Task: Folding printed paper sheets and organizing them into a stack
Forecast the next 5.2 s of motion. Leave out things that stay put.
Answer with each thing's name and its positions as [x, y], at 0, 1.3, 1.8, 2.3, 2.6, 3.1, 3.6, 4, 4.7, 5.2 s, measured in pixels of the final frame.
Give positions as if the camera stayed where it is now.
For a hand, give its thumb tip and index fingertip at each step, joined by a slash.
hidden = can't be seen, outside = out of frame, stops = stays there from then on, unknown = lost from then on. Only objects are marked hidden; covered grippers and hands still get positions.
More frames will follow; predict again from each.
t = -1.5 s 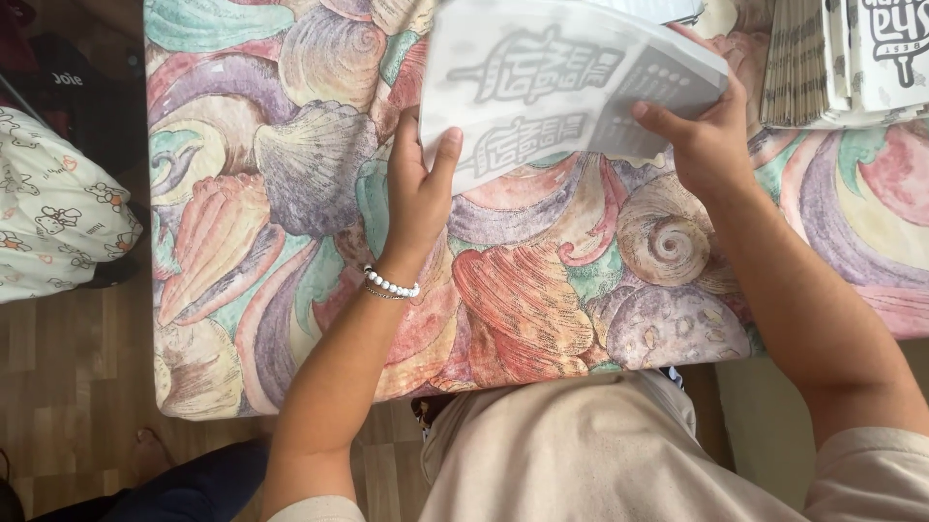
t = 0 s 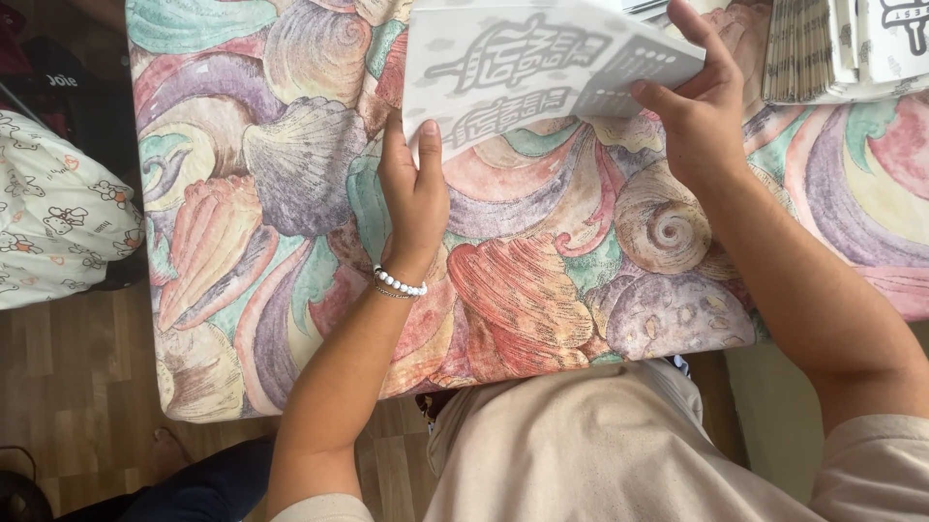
printed shawarma wrapper sheet: [540, 75] [516, 69] [559, 248] [546, 237] [546, 236] [545, 230] [550, 233] [554, 233] [557, 232] [563, 227]
left hand: [426, 124]/[424, 101] [427, 130]/[428, 105] [469, 224]/[445, 182] [479, 162]/[481, 153] [475, 157]/[477, 157] [471, 159]/[477, 150] [472, 161]/[476, 149] [472, 157]/[474, 152] [466, 160]/[462, 162] [462, 160]/[465, 161]

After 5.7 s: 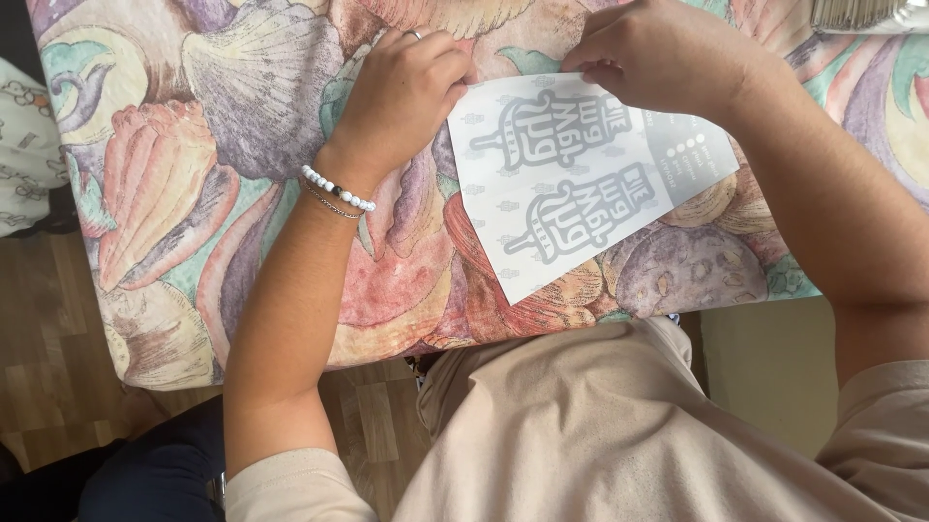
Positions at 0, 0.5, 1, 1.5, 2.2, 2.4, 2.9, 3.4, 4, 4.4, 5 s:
left hand: [462, 82]/[464, 87] [465, 83]/[480, 86] [462, 79]/[463, 107] [451, 89]/[441, 110] [496, 131]/[511, 88] [498, 139]/[511, 90] [498, 140]/[523, 84] [500, 130]/[540, 92] [503, 130]/[551, 86] [505, 131]/[550, 86] [501, 128]/[530, 85]
right hand: [588, 67]/[569, 75] [594, 80]/[553, 78] [601, 84]/[541, 91] [578, 86]/[495, 89] [614, 83]/[538, 93] [704, 64]/[618, 64] [698, 79]/[623, 73] [681, 89]/[583, 81] [687, 90]/[685, 98] [719, 84]/[697, 89] [639, 101]/[623, 91]

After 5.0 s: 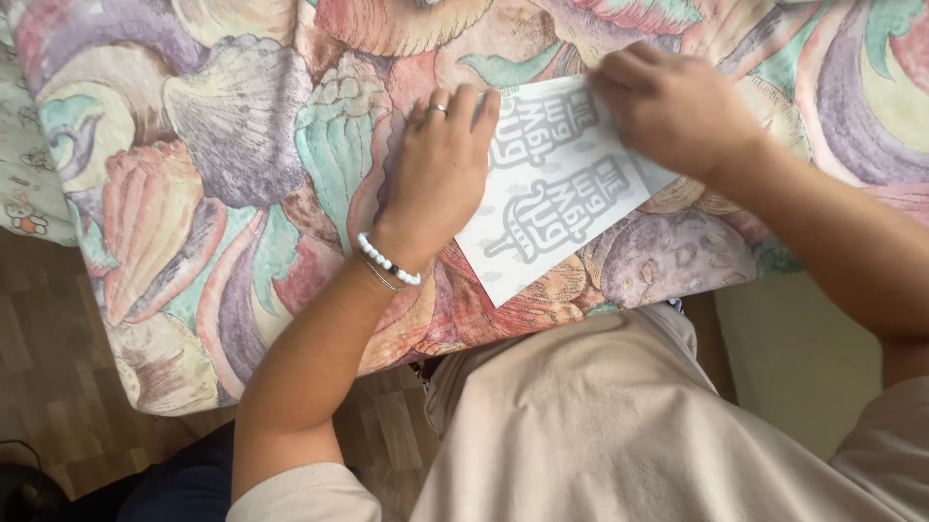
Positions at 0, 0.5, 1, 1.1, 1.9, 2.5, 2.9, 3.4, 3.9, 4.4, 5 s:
printed shawarma wrapper sheet: [562, 171] [560, 189] [560, 175] [559, 181] [566, 174] outside [642, 83] [594, 118] [595, 117] [622, 136] [617, 145]
left hand: [471, 136]/[494, 92] [492, 128]/[514, 88] [485, 136]/[507, 91] [494, 133]/[514, 87] [577, 123]/[579, 55] [498, 22]/[497, 16] [471, 157]/[491, 107] [467, 121]/[463, 108] [463, 130]/[470, 125] [497, 214]/[507, 206] [491, 213]/[503, 207]
right hand: [604, 96]/[588, 88] [557, 105]/[553, 110] [632, 73]/[633, 88] [553, 98]/[552, 103] [698, 59]/[659, 63] [668, 30]/outside [742, 40]/[749, 23] [572, 55]/[579, 48] [560, 228]/[545, 217] [552, 246]/[540, 223] [546, 208]/[539, 207]

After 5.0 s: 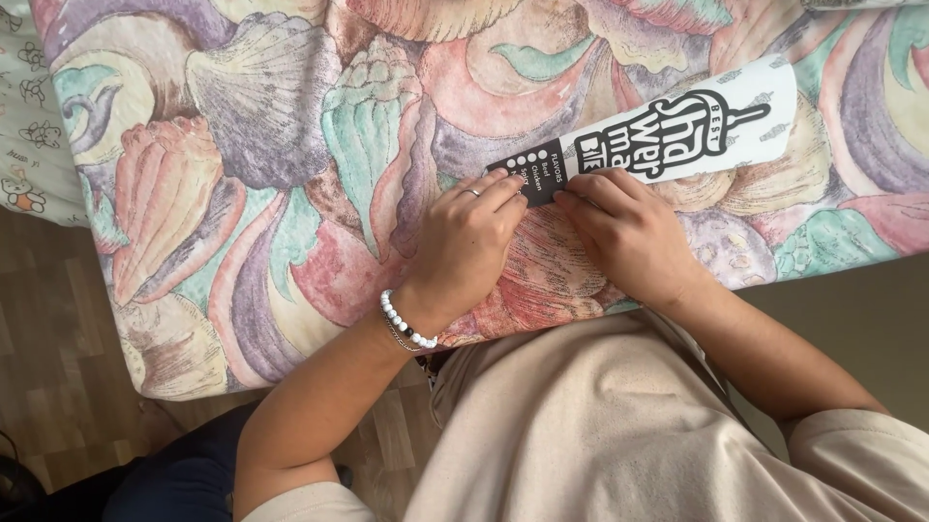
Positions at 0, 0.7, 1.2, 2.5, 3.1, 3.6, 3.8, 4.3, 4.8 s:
printed shawarma wrapper sheet: [649, 141] [646, 137] [644, 135] [650, 137] [648, 136] [661, 116] [666, 114] [647, 137] [646, 136]
left hand: [517, 204]/[529, 199] [509, 207]/[524, 200] [511, 209]/[525, 201] [520, 210]/[533, 203] [514, 205]/[528, 203] [506, 214]/[553, 195] [498, 215]/[551, 195] [502, 213]/[588, 185] [500, 218]/[581, 189]
right hand: [572, 202]/[564, 201] [601, 196]/[594, 198] [630, 191]/[616, 191] [687, 182]/[680, 171] [704, 173]/[696, 166] [563, 155]/[553, 137] [585, 133]/[573, 138] [761, 76]/[748, 107] [704, 172]/[689, 169]

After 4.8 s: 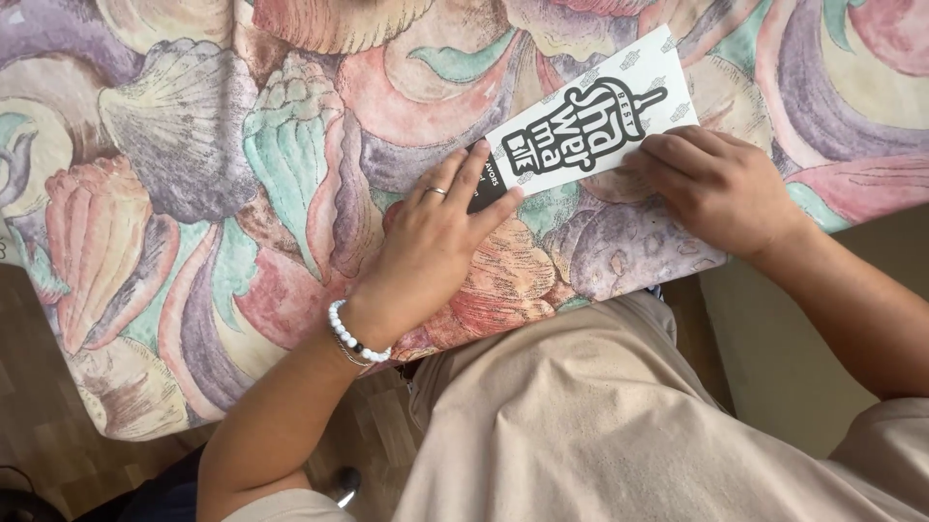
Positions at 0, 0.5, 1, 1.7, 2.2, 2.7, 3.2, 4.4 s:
printed shawarma wrapper sheet: [581, 128] [580, 127] [558, 134] [581, 126] [589, 112] [587, 127] [563, 149] [554, 163]
left hand: [442, 226]/[521, 189] [446, 212]/[506, 189] [449, 210]/[509, 191] [426, 231]/[507, 188] [457, 213]/[493, 183] [489, 185]/[479, 149] [489, 162]/[477, 134] [481, 154]/[473, 159]
right hand: [646, 158]/[630, 157] [654, 142]/[638, 152] [582, 83]/[549, 110] [614, 173]/[605, 181] [568, 146]/[499, 133] [686, 23]/[645, 36] [485, 163]/[505, 104] [577, 137]/[591, 116]

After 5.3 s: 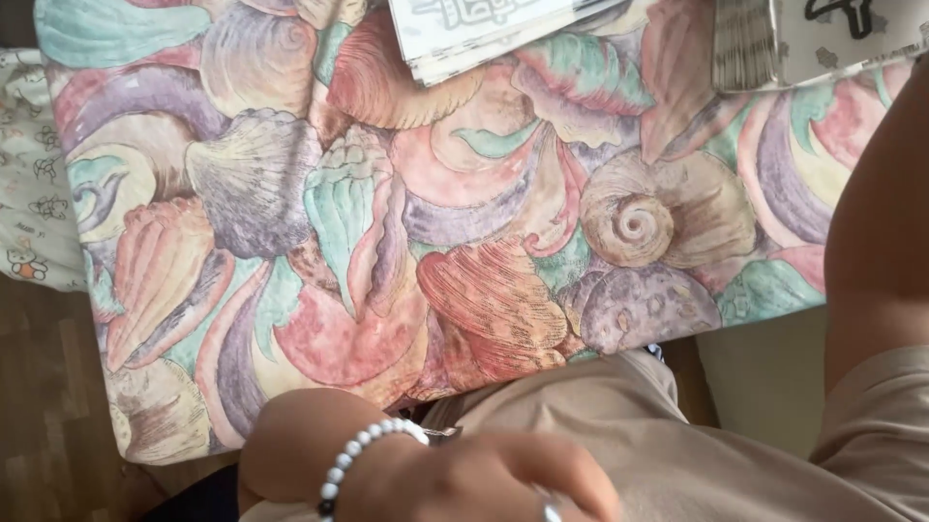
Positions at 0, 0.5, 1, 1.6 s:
printed shawarma wrapper sheet: [486, 17] [486, 17] [486, 17] [457, 14]

